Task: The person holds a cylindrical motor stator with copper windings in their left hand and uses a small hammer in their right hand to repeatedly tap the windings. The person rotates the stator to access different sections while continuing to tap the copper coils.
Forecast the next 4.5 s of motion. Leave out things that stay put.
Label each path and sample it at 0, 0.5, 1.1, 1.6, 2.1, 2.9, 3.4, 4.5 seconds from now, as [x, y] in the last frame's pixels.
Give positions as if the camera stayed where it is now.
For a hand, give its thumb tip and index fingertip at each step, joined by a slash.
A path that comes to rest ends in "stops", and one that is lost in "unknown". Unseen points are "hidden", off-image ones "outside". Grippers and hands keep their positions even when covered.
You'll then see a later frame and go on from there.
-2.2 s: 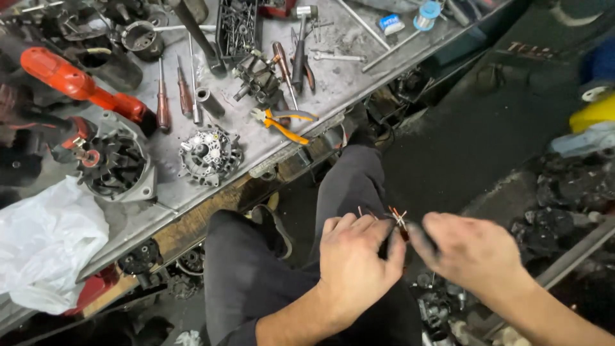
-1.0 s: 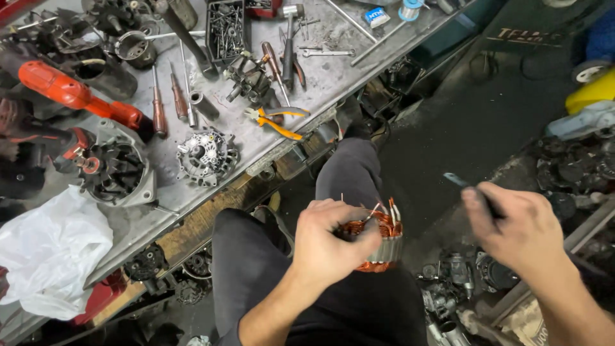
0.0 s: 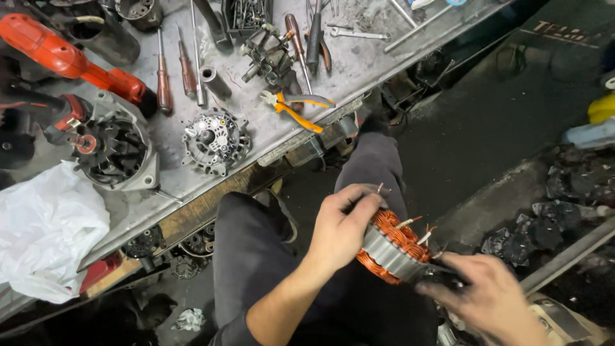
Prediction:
motor stator with copper windings: [392, 247] [405, 250] [382, 242] [375, 248] [375, 248] [375, 248] [380, 242] [381, 244]
thin flat metal hand tool: [444, 274] [430, 194] [483, 210] [439, 244] [435, 240] stops
left hand: [374, 196]/[382, 197] [391, 209]/[395, 205] [356, 208]/[363, 203] [342, 218]/[371, 198] [343, 221]/[354, 203] [347, 190]/[347, 215] [339, 191]/[354, 181] [342, 188]/[355, 200]
right hand: [431, 287]/[446, 253] [431, 199]/[459, 205] [460, 227]/[483, 201] [407, 289]/[417, 223] [418, 278]/[411, 228] [418, 278]/[413, 226] [416, 284]/[414, 224] [421, 283]/[416, 222]

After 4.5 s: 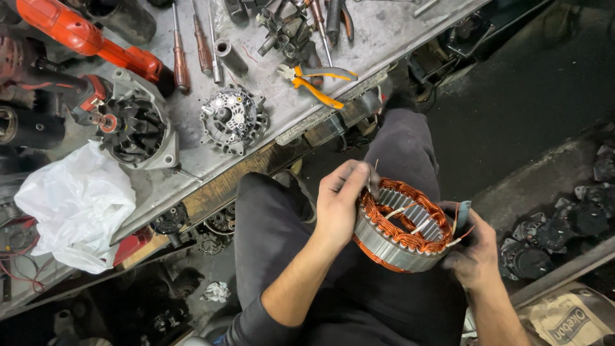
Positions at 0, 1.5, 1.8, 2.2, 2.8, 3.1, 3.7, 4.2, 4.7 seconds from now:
motor stator with copper windings: [402, 226] [405, 229] [406, 231] [408, 236] [409, 232] [411, 233] [407, 233] [408, 230] [414, 230]
thin flat metal hand tool: [462, 219] [423, 180] [433, 178] [431, 189] [436, 174] [457, 159] [428, 183] [448, 160] [430, 173]
left hand: [363, 166]/[375, 180] [390, 182]/[396, 174] [394, 184]/[399, 173] [394, 189]/[398, 177] [395, 186]/[398, 176] [394, 189]/[398, 177] [390, 186]/[394, 176] [389, 185]/[393, 176] [396, 186]/[400, 179]
right hand: [443, 267]/[441, 205] [416, 177]/[445, 177] [422, 172]/[458, 176] [417, 182]/[457, 187] [423, 170]/[458, 173] [436, 155]/[473, 162] [416, 178]/[452, 182] [440, 163]/[472, 168] [429, 180]/[458, 180]

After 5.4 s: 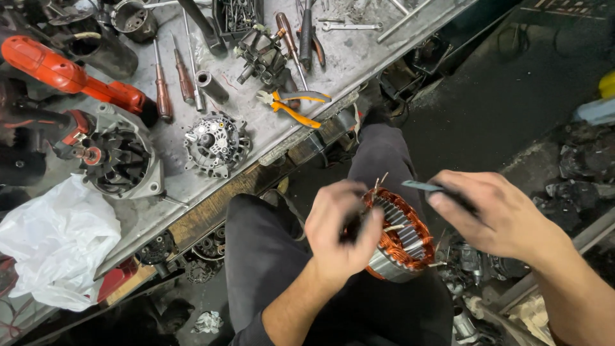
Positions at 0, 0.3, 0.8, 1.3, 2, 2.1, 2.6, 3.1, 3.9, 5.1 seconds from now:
motor stator with copper windings: [397, 235] [398, 238] [397, 236] [394, 228] [406, 227] [411, 226] [412, 223] [407, 216] [417, 255] [409, 221]
thin flat metal hand tool: [434, 190] [464, 189] [429, 259] [440, 259] [430, 186] [439, 179] [435, 202] [447, 210] [489, 199] [477, 209]
left hand: [374, 206]/[362, 197] [386, 235]/[395, 216] [388, 225]/[396, 202] [380, 206]/[377, 192] [399, 198]/[397, 193] [402, 200]/[400, 194] [416, 207]/[409, 197] [436, 213]/[422, 205] [418, 240]/[420, 227] [447, 218]/[436, 211]
right hand: [433, 204]/[436, 191] [454, 208]/[459, 194] [402, 277]/[427, 229] [416, 263]/[429, 223] [436, 192]/[464, 202] [447, 189]/[477, 202] [439, 206]/[477, 228] [448, 218]/[479, 235] [486, 213]/[506, 200] [477, 219]/[494, 222]

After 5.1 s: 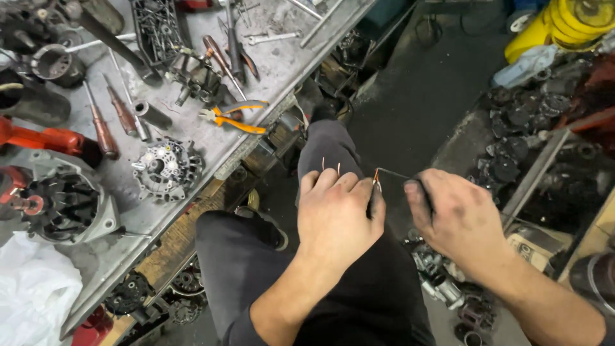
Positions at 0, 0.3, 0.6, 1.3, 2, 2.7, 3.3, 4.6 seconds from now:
motor stator with copper windings: [351, 204] [350, 203] [342, 201] [334, 208] [340, 206] [341, 208] stops
thin flat metal hand tool: [406, 178] [388, 177] [410, 146] [415, 155] [420, 156] [423, 169] [410, 193] [403, 190]
left hand: [380, 192]/[372, 188] [378, 189]/[368, 188] [378, 186]/[367, 187] [383, 193]/[372, 192] [389, 195]/[376, 195] [395, 195]/[383, 190] [397, 198]/[383, 198] [395, 203]/[379, 208]
right hand: [407, 186]/[422, 185] [388, 180]/[410, 187] [410, 156]/[436, 172] [411, 157]/[438, 175] [416, 158]/[442, 175] [421, 170]/[450, 188] [408, 193]/[435, 203] [404, 196]/[420, 198]

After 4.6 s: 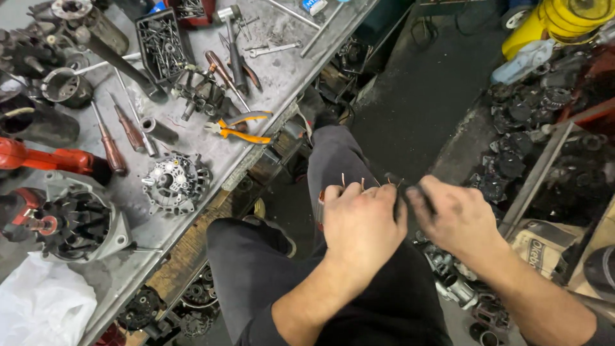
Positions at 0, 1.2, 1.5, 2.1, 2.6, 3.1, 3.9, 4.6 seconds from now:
motor stator with copper windings: [351, 211] [341, 208] [332, 216] [332, 213] [331, 214] [331, 214] [331, 220] [334, 213]
thin flat metal hand tool: [408, 187] [363, 145] [362, 149] [347, 167] [351, 168] [354, 171] [358, 153] [352, 161]
left hand: [401, 200]/[387, 206] [338, 183]/[336, 179] [325, 188]/[325, 186] [327, 190]/[325, 185] [326, 191]/[324, 187] [326, 194]/[322, 190] [327, 194]/[323, 196] [336, 195]/[331, 196]
right hand: [410, 193]/[425, 195] [362, 148]/[388, 159] [355, 153]/[383, 161] [341, 170]/[367, 169] [346, 166]/[371, 169] [347, 170]/[372, 171] [358, 157]/[381, 163] [351, 164]/[375, 168]

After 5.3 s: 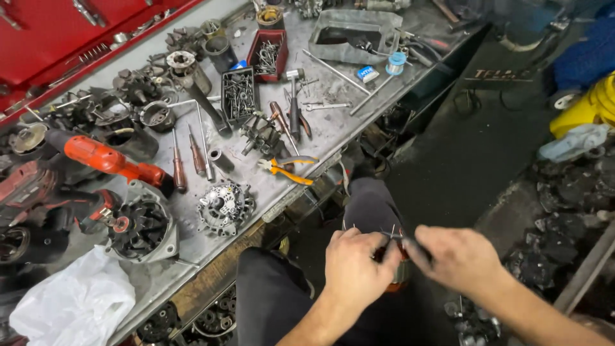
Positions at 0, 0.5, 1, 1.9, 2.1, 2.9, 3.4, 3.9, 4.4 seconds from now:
motor stator with copper windings: [389, 267] [378, 263] [381, 263] [378, 252] [363, 256] [374, 249] [354, 230] [379, 237] [389, 237]
thin flat metal hand tool: [406, 240] [445, 256] [441, 255] [425, 239] [430, 246] [403, 282] [404, 285] [451, 222] [444, 231]
left hand: [396, 244]/[386, 246] [431, 255]/[418, 261] [431, 258]/[422, 262] [412, 252]/[400, 253] [364, 231]/[348, 236] [382, 244]/[377, 236] [348, 196]/[349, 197] [385, 216]/[383, 205] [406, 228]/[406, 210]
right hand: [407, 243]/[425, 245] [439, 255]/[461, 257] [441, 261]/[462, 264] [426, 246]/[446, 254] [423, 261]/[441, 244] [384, 298]/[399, 280] [386, 286]/[398, 274] [448, 232]/[443, 229] [444, 232]/[446, 229]

